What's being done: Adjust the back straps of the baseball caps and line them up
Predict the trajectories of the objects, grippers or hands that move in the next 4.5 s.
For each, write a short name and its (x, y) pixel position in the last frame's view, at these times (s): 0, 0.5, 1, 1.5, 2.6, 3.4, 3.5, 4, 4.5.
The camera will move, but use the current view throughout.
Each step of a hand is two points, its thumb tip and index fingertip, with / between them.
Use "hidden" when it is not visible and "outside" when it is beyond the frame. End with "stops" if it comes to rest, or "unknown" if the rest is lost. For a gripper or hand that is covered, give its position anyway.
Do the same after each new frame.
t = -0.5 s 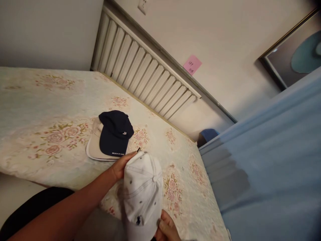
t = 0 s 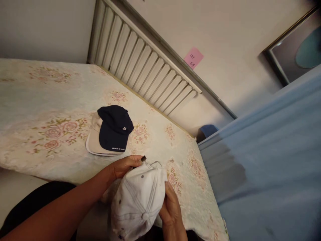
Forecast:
white baseball cap: (139, 199) (142, 216) outside (178, 227) (171, 229) (168, 236) (171, 236) (192, 236) outside
left hand: (144, 165)/(148, 164) (143, 175)/(146, 175) (183, 206)/(175, 209) (175, 201)/(170, 201) (176, 214)/(171, 210) (174, 219)/(172, 217) (173, 220)/(169, 219) (171, 232)/(170, 233) (190, 221)/(189, 216)
right hand: (164, 180)/(158, 175) (176, 195)/(167, 184) outside/(219, 233) (197, 204)/(197, 209) (187, 205)/(187, 210) (173, 221)/(178, 228) (176, 221)/(181, 227) (209, 213)/(207, 212) (206, 221)/(202, 200)

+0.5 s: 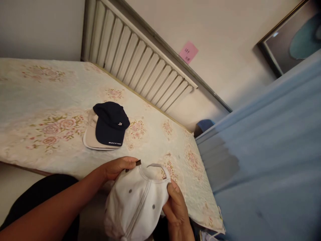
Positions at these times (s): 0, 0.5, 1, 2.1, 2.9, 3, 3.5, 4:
white baseball cap: (137, 202) outside (171, 211) (165, 213) (162, 219) (165, 219) (183, 218) (172, 226)
left hand: (139, 166)/(141, 167) (172, 190)/(166, 193) (168, 188)/(164, 189) (169, 200)/(165, 197) (168, 204)/(166, 203) (167, 205)/(163, 205) (164, 215)/(164, 216) (180, 205)/(181, 201)
right hand: (169, 182)/(161, 174) (214, 222)/(206, 213) (190, 191)/(189, 195) (181, 192)/(180, 197) (167, 207)/(171, 212) (170, 206)/(174, 211) (199, 198)/(198, 197) (195, 203)/(192, 186)

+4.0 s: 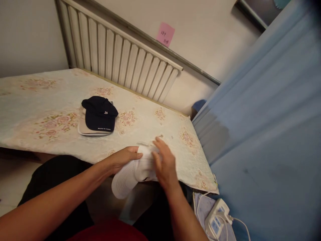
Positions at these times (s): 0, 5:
white baseball cap: (136, 169) (116, 165)
right hand: (155, 153)/(152, 142) (144, 161)/(152, 147)

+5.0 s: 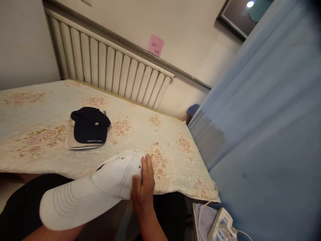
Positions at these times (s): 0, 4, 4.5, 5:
white baseball cap: (103, 184) (130, 156) (129, 154) (130, 153)
right hand: (135, 175)/(144, 158) (152, 163)/(153, 151) (148, 177)/(155, 156) (155, 170)/(156, 156)

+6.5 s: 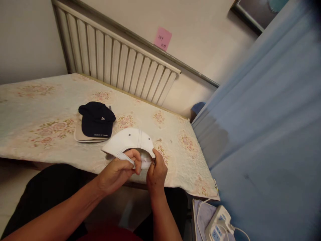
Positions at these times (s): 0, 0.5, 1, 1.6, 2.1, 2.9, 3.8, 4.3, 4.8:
white baseball cap: (128, 141) (128, 140) (128, 142) (128, 141) (128, 142) (131, 143) (124, 146) (122, 147) (122, 148)
left hand: (135, 167)/(139, 161) (142, 159)/(143, 159) (150, 164)/(147, 167) (153, 154)/(148, 161) (150, 157)/(146, 162) (152, 159)/(148, 161) (146, 161)/(140, 163) stops
right hand: (154, 162)/(153, 150) (152, 160)/(153, 150) (153, 158)/(152, 149) (152, 160)/(149, 151) (155, 166)/(150, 162) (152, 170)/(150, 165) (152, 167)/(154, 162) stops

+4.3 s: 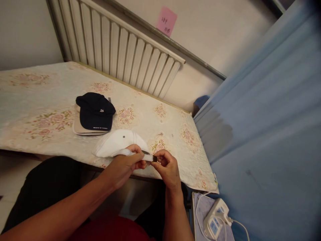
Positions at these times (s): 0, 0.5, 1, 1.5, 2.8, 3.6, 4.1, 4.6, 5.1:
white baseball cap: (121, 142) (121, 143) (118, 144) (118, 145) (116, 146) (116, 146) (115, 148) (114, 149) (114, 150)
left hand: (146, 156)/(140, 157) (145, 158)/(140, 158) (149, 158)/(143, 158) (148, 158)/(144, 159) (147, 159)/(142, 160) (146, 162)/(144, 159) (145, 162)/(142, 161) (143, 162)/(139, 161) (143, 164)/(140, 162)
right hand: (151, 162)/(154, 158) (151, 162)/(154, 158) (149, 165)/(152, 159) (148, 165)/(151, 160) (145, 166)/(149, 160) (146, 165)/(150, 159) (145, 166)/(148, 160) (144, 167)/(147, 160) (144, 167)/(147, 162)

